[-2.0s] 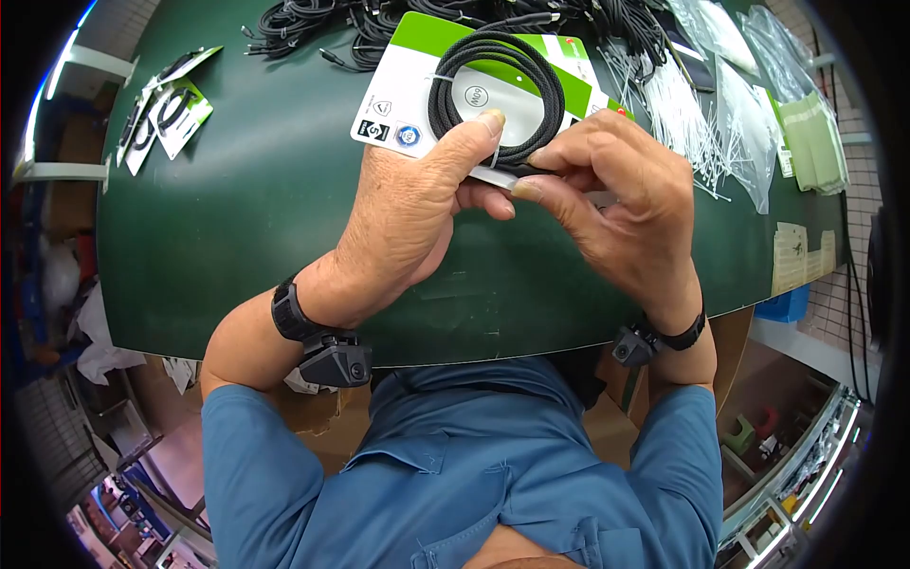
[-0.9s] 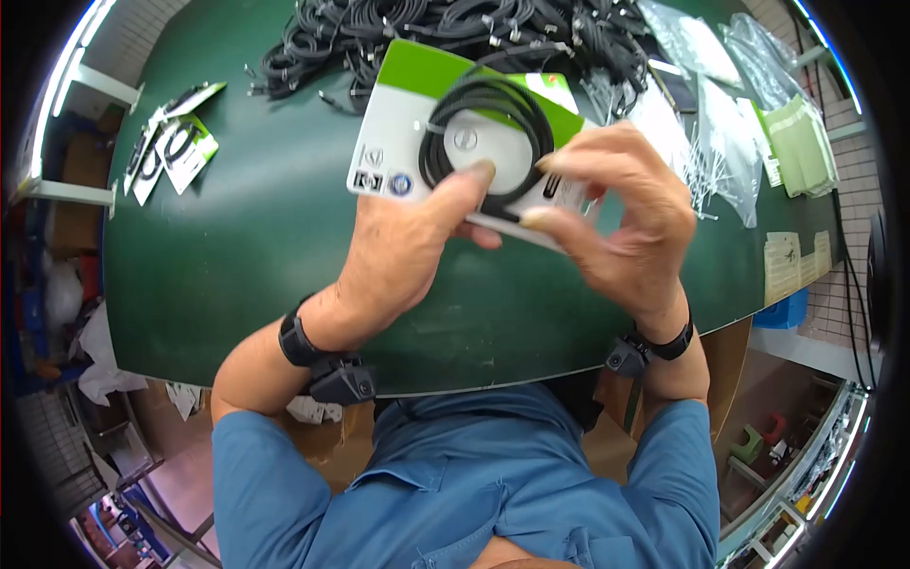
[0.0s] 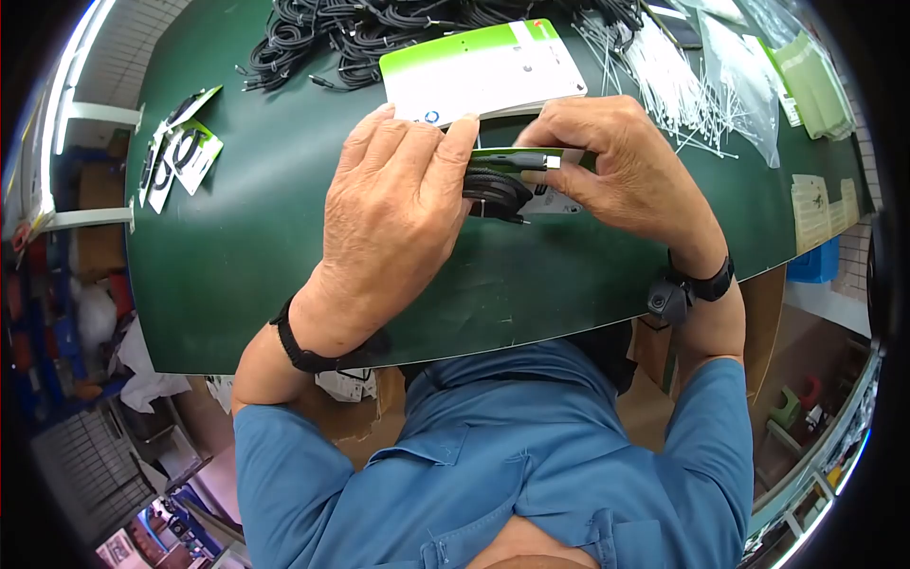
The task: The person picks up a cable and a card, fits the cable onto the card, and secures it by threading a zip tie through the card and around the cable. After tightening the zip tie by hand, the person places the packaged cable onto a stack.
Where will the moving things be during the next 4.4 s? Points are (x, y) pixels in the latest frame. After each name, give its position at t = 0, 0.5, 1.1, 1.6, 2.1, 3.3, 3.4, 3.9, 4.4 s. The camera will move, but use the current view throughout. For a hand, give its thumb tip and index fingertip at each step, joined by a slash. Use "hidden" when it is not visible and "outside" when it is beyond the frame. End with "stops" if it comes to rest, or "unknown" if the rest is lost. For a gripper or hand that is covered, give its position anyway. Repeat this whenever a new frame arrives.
green and white packaging card: (498, 178) (495, 168) (489, 168) (490, 166) (528, 168) (582, 193) (586, 195) (576, 188) (577, 206)
coiled black USB cable: (491, 189) (483, 180) (483, 179) (484, 178) (503, 184) (554, 202) (558, 203) (547, 199) (549, 210)
white zip tie: hidden hidden hidden hidden hidden (622, 56) (621, 49) (599, 70) (565, 104)
left hand: (452, 192)/(474, 118) (450, 178)/(472, 133) (455, 182)/(461, 165) (457, 179)/(459, 166) (465, 181)/(468, 169) unknown
right hand: (533, 179)/(524, 145) (524, 170)/(526, 145) (519, 179)/(520, 160) (519, 181)/(522, 161) (597, 83)/(593, 73) (619, 45)/(621, 53) (616, 43)/(617, 55) (589, 56)/(589, 72) (557, 81)/(554, 94)

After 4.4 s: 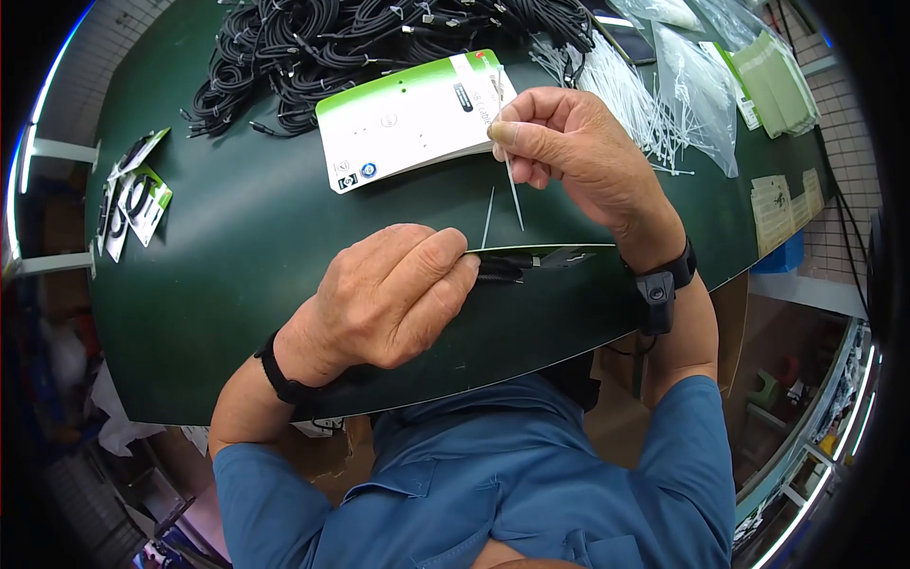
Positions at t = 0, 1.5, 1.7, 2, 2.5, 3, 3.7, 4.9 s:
green and white packaging card: (520, 262) (515, 264) (516, 262) (518, 259) (508, 244) (520, 246) (509, 258) (471, 237)
coiled black USB cable: (491, 269) (492, 276) (493, 275) (495, 273) (503, 265) (497, 267) (486, 275) (448, 247)
white zip tie: (506, 151) (481, 207) (481, 214) (489, 251) (468, 250) hidden hidden hidden
right hand: (497, 127)/(494, 139) (473, 173)/(486, 190) (472, 185)/(483, 200) (477, 233)/(485, 232) (470, 236)/(454, 213) (479, 232)/(454, 209) (481, 248)/(453, 220) (520, 133)/(498, 117)

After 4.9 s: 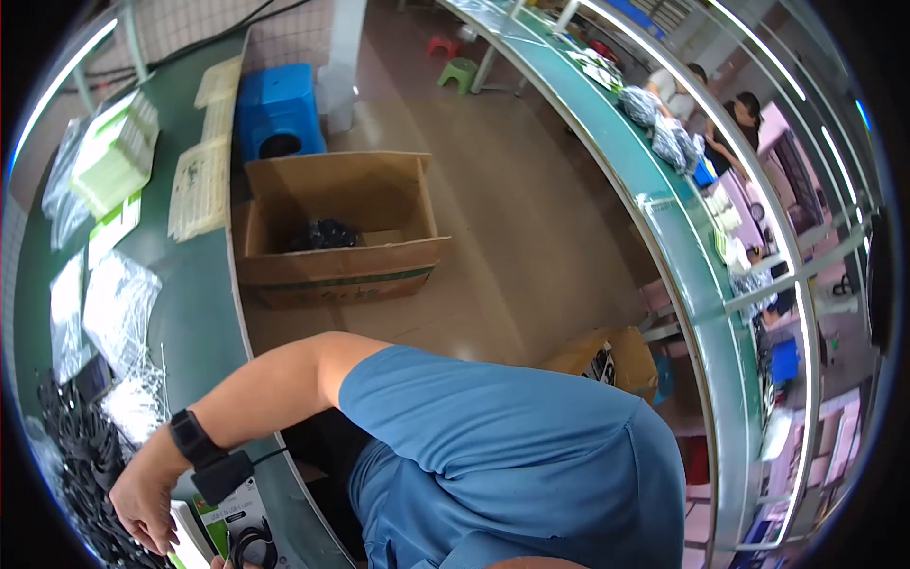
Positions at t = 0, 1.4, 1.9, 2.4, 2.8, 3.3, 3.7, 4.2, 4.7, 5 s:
green and white packaging card: (245, 538) (252, 432) (255, 430) (257, 429) (308, 506) (284, 540) (240, 564) outside outside outside
coiled black USB cable: (253, 552) hidden hidden hidden hidden (277, 540) (238, 568) outside outside outside
left hand: (245, 565)/(227, 560) (267, 505)/(245, 493) unknown
right hand: (174, 555)/(172, 555) (248, 524)/(241, 511) unknown

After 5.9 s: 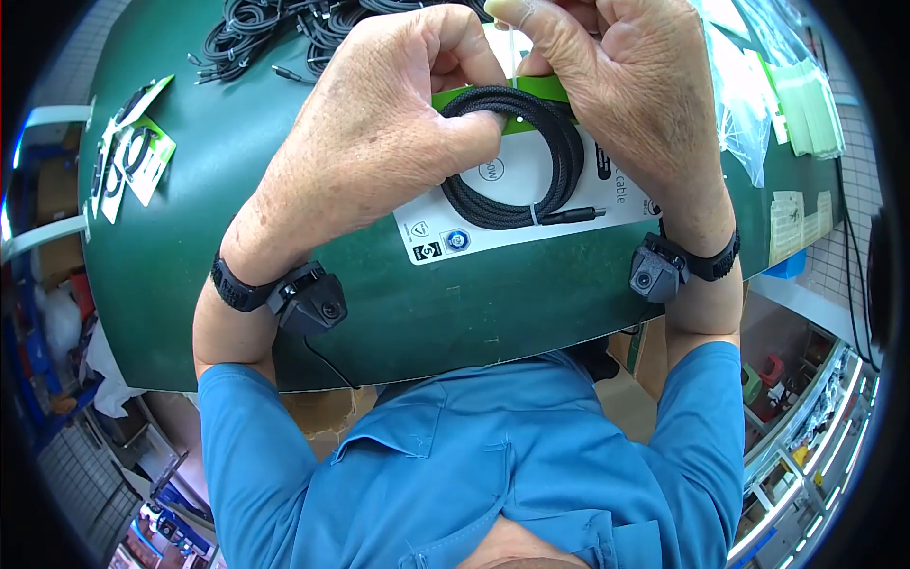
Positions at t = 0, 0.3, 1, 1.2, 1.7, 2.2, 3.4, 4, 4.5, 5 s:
green and white packaging card: (519, 168) (509, 172) (490, 162) (502, 166) (508, 175) (512, 171) (504, 168) (510, 182) (528, 178) (532, 151)
coiled black USB cable: (512, 158) (503, 161) (489, 154) (501, 157) (504, 167) (507, 165) (499, 163) (506, 177) (506, 176) (505, 148)
white zip tie: (513, 51) (505, 54) (500, 57) (501, 58) (560, 127) (551, 125) (539, 124) (528, 131) (520, 137) (508, 101)
left hand: (489, 125)/(490, 103) (494, 143)/(500, 127) (495, 131)/(497, 103) (487, 134)/(489, 106) (519, 127)/(522, 101) (481, 130)/(505, 111) (462, 130)/(496, 112) (490, 142)/(506, 126) (491, 150)/(513, 127) (463, 114)/(504, 81)
right hand: (511, 0)/(538, 8) (505, 0)/(527, 9) (493, 2)/(506, 6) (492, 7)/(503, 5) (546, 142)/(518, 100) (556, 186)/(537, 147) (542, 172)/(555, 162) (529, 151)/(516, 131) (542, 184)/(524, 172) (647, 43)/(650, 25)

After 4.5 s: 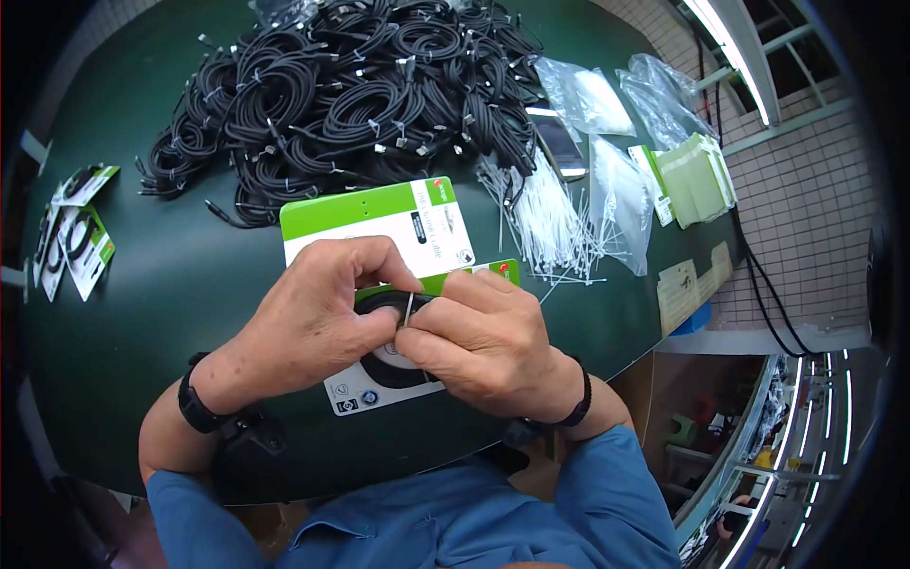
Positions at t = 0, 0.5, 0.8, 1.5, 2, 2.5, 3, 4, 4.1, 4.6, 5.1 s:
green and white packaging card: (415, 339) (416, 325) (421, 324) (444, 358) (451, 346) (461, 341) (424, 210) (417, 245) (411, 245) (443, 246) (451, 243)
coiled black USB cable: (398, 339) (395, 324) (399, 327) (424, 361) (426, 348) (447, 351) (399, 252) (414, 280) (411, 284) (435, 269) (438, 264)
white zip tie: (408, 309) (398, 287) (404, 282) (437, 325) (428, 313) (438, 291) (358, 220) hidden hidden hidden hidden
left hand: (386, 318)/(403, 299) (364, 298)/(395, 270) (365, 299)/(398, 274) (395, 339)/(431, 315) (418, 357)/(446, 327) (413, 342)/(444, 327) (383, 233)/(366, 171) (418, 262)/(447, 233) (416, 262)/(444, 237) (431, 239)/(446, 212) (422, 229)/(420, 198)
right hand: (427, 342)/(411, 340) (515, 211)/(520, 192) (486, 288)/(439, 255) (415, 296)/(430, 280) (441, 274)/(440, 275) (458, 263)/(456, 264) (470, 254)/(443, 218) (436, 275)/(425, 223) (433, 282)/(425, 227) (457, 246)/(450, 217) (468, 236)/(459, 214)

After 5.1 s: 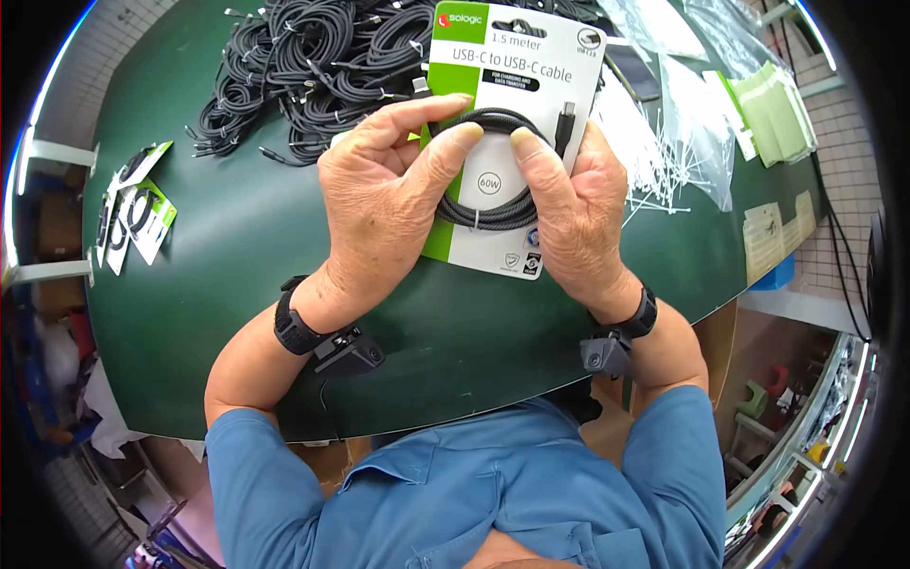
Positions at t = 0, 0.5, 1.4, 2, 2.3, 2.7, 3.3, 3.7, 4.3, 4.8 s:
green and white packaging card: (503, 145) (482, 156) (527, 124) (514, 132) (541, 95) (489, 153) (446, 107) (414, 122) (468, 183) (431, 126)
coiled black USB cable: (491, 169) (479, 178) (518, 142) (500, 164) (529, 123) (457, 186) (431, 99) (424, 119) (478, 186) (439, 138)
white zip tie: hidden hidden (475, 119) (486, 94) (492, 80) (458, 143) (482, 72) (478, 111) (489, 125) (499, 139)
left hand: (466, 130)/(462, 100) (483, 164)/(490, 114) (479, 168)/(467, 114) (504, 233)/(513, 199) (492, 169)/(449, 96) (446, 209)/(444, 150) (389, 94)/(347, 46) (388, 105)/(393, 81) (463, 180)/(449, 149) (411, 138)/(391, 103)
right hand: (520, 135)/(510, 117) (499, 140)/(485, 117) (544, 108)/(532, 98) (533, 130)/(525, 105) (570, 112)/(560, 73) (591, 114)/(597, 47) (528, 157)/(557, 139) (491, 195)/(498, 147) (502, 175)/(513, 124) (599, 100)/(600, 68)

